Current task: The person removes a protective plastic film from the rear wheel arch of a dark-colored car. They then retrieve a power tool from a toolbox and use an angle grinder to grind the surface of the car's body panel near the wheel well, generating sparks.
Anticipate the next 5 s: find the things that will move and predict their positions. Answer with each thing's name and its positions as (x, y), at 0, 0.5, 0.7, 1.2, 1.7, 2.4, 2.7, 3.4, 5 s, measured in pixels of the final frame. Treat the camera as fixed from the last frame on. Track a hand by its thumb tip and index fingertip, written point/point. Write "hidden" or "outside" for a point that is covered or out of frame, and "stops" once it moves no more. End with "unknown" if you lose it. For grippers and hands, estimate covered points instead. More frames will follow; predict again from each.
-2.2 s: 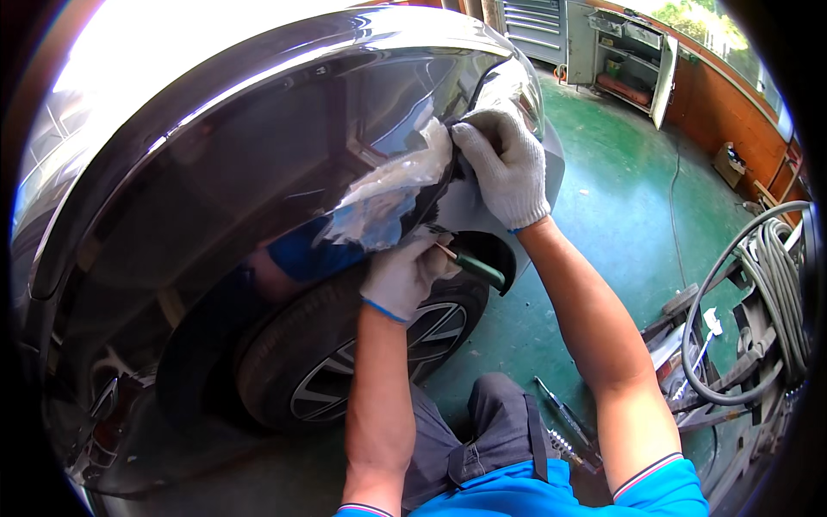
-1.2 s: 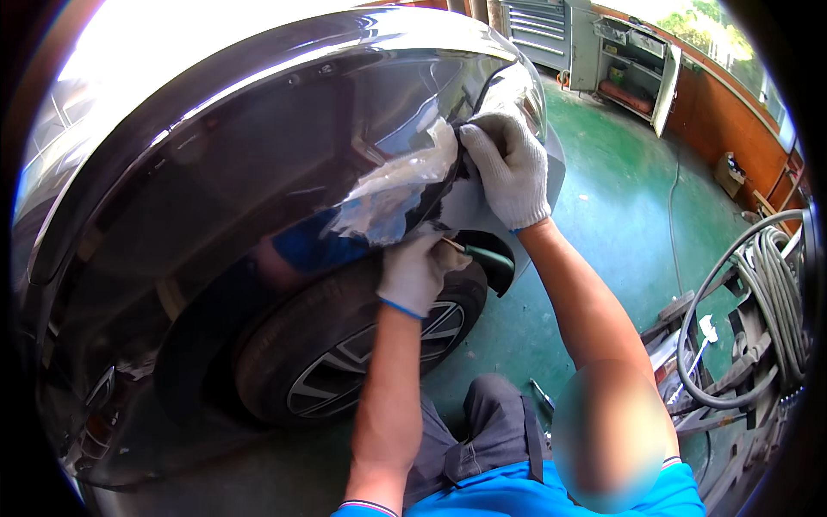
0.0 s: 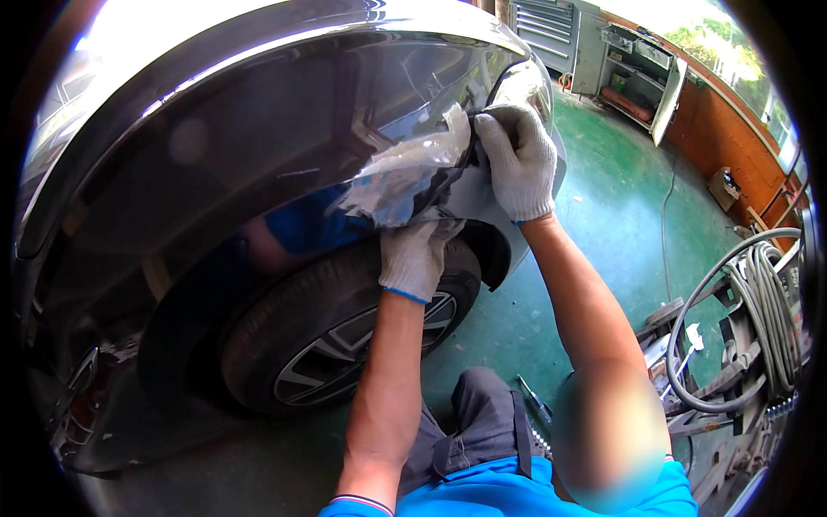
green-handled screwdriver: (468, 249) (471, 247) (470, 247) (467, 250) (474, 251) (479, 241) (485, 245) (475, 250) hidden
left hand: (442, 210)/(439, 187) (435, 216)/(448, 212) (444, 218)/(451, 204) (440, 225)/(448, 221) (446, 218)/(459, 220) (451, 212)/(459, 205) (455, 213)/(464, 211) (435, 217)/(446, 217) (461, 196)/(454, 189)
right hand: (484, 122)/(487, 117) (485, 122)/(490, 118) (485, 121)/(490, 117) (485, 120)/(491, 115) (488, 123)/(495, 119) (487, 120)/(494, 115) (488, 119)/(496, 115) (489, 117)/(497, 111) (511, 108)/(511, 100)

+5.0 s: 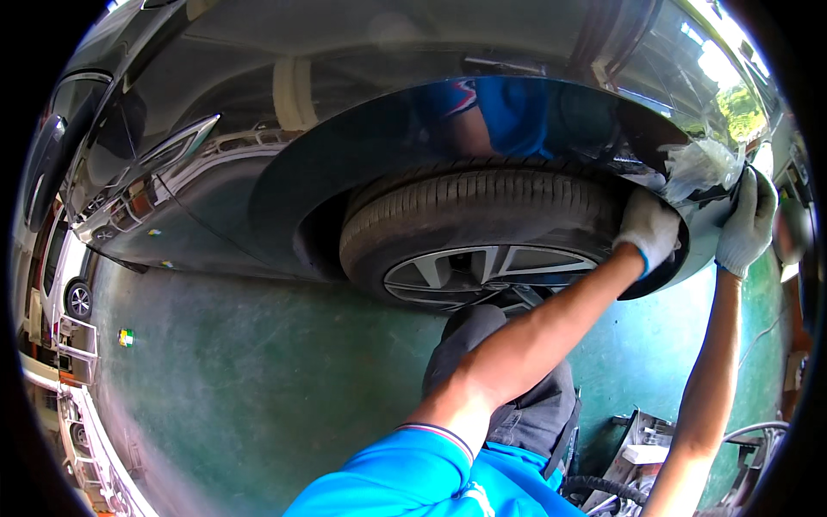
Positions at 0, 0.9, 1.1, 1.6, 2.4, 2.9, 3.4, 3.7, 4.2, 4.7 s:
green-handled screwdriver: hidden (667, 248) hidden hidden hidden (672, 261) (678, 266) (675, 271) hidden hidden
left hand: (677, 207)/(673, 197) (661, 217)/(667, 200) (667, 206)/(668, 190) (661, 213)/(662, 197) (638, 184)/(638, 175) (662, 216)/(667, 217) (667, 219)/(670, 225) (680, 230)/(677, 238) (691, 245)/(680, 241) (708, 246)/(697, 232)
right hand: (751, 173)/(749, 165) (738, 172)/(740, 169) (733, 171)/(736, 169) (735, 174)/(737, 171) (732, 170)/(735, 168) (735, 174)/(738, 171) (740, 177)/(742, 175) (751, 174)/(749, 170) (723, 151)/(737, 137) (703, 166)/(725, 147)

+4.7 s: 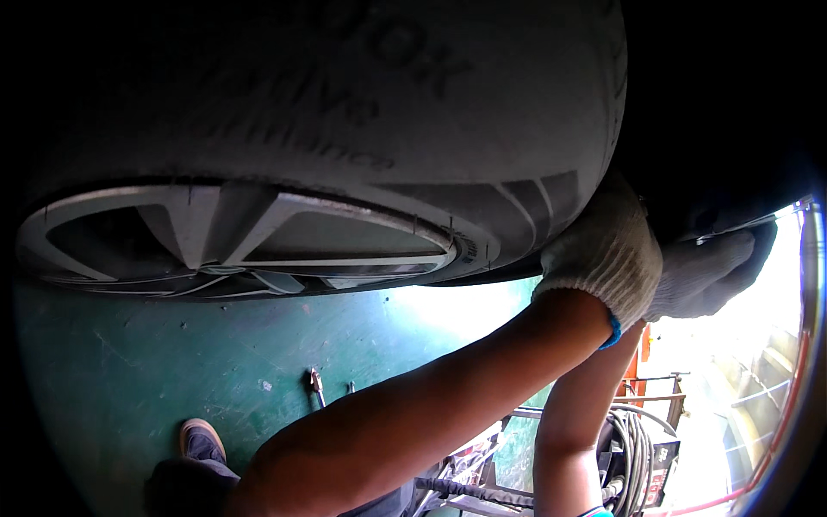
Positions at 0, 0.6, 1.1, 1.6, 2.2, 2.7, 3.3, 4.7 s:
green-handled screwdriver: hidden hidden hidden hidden (658, 315) (675, 315) (669, 314) (649, 317)
left hand: (613, 259)/(594, 235) (639, 220)/(613, 197) (643, 228)/(620, 196) (655, 225)/(627, 189) (663, 225)/(655, 214) (662, 234)/(661, 216) (657, 239)/(659, 219) (665, 225)/(641, 199)
right hand: (702, 184)/(739, 188) (679, 185)/(719, 187) (669, 189)/(715, 191) (684, 230)/(721, 230) (657, 340)/(675, 306) (679, 359)/(699, 324) (670, 360)/(691, 324) (630, 356)/(660, 332)

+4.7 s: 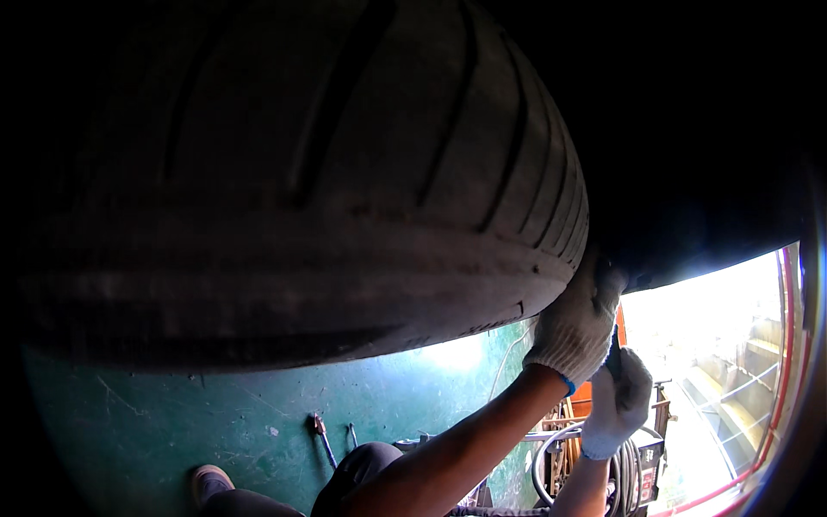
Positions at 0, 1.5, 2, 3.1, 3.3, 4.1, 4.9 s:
left hand: (620, 276)/(601, 254) (618, 268)/(603, 252) (617, 275)/(601, 255) (617, 271)/(601, 257) (606, 275)/(594, 239) (608, 272)/(596, 236) (619, 272)/(601, 246)
right hand: (601, 376)/(623, 354) (612, 367)/(615, 341) (635, 377)/(634, 351) (583, 357)/(603, 345) (571, 338)/(561, 320) (576, 327)/(585, 311) (635, 372)/(629, 343)

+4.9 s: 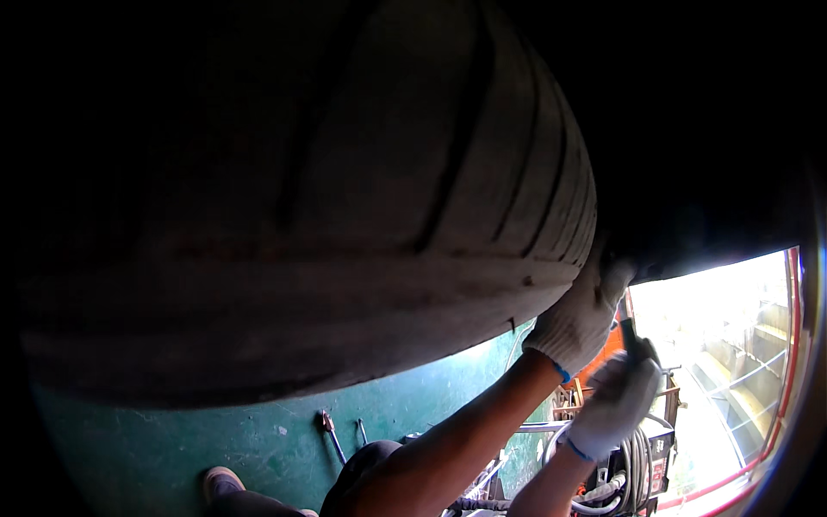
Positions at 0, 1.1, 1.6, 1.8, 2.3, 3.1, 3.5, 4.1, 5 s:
right hand: (646, 367)/(639, 336) (567, 333)/(581, 313) (582, 345)/(583, 329) (580, 335)/(587, 319) (588, 340)/(588, 327) (608, 336)/(612, 309) (582, 331)/(595, 311) (564, 317)/(577, 302) (580, 318)/(572, 301)

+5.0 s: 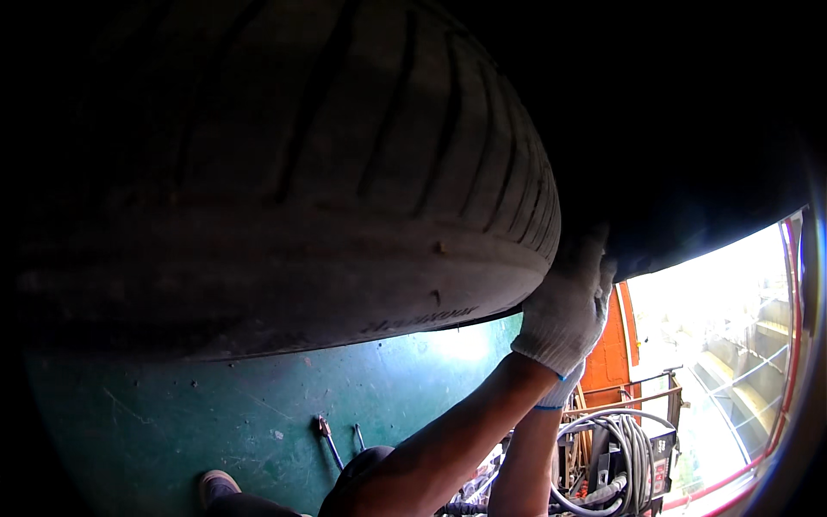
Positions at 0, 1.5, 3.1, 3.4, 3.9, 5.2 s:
left hand: (605, 261)/(596, 228) (662, 273)/(652, 217) (680, 159)/(641, 145) (664, 161)/(623, 135) (679, 203)/(636, 163) (619, 255)/(648, 255)
right hand: (573, 317)/(565, 300) (566, 367)/(558, 350) (646, 260)/(631, 208) (641, 258)/(631, 215) (634, 298)/(659, 262) (495, 370)/(521, 333)

